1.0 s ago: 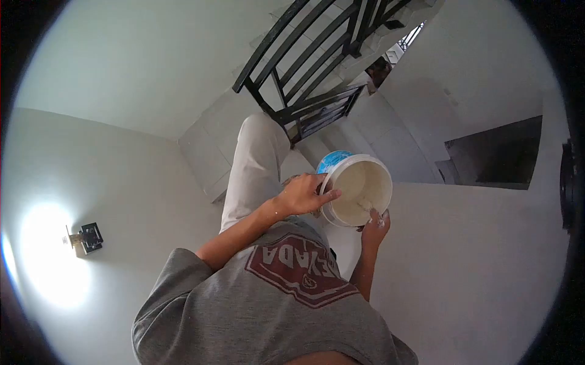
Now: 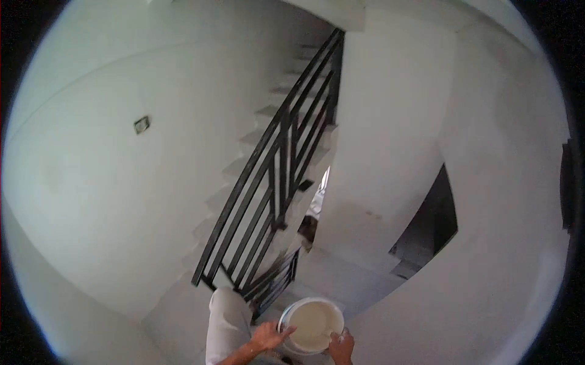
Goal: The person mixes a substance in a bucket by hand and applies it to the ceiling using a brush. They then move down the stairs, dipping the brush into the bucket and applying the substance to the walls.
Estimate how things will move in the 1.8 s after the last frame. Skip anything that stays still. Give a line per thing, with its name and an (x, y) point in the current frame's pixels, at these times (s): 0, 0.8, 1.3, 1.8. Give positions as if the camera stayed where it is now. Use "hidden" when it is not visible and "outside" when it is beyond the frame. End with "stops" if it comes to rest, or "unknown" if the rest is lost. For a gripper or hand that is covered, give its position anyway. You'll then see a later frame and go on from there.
white plastic bucket with blue label: (312, 326) (310, 314) (309, 307) (307, 315)

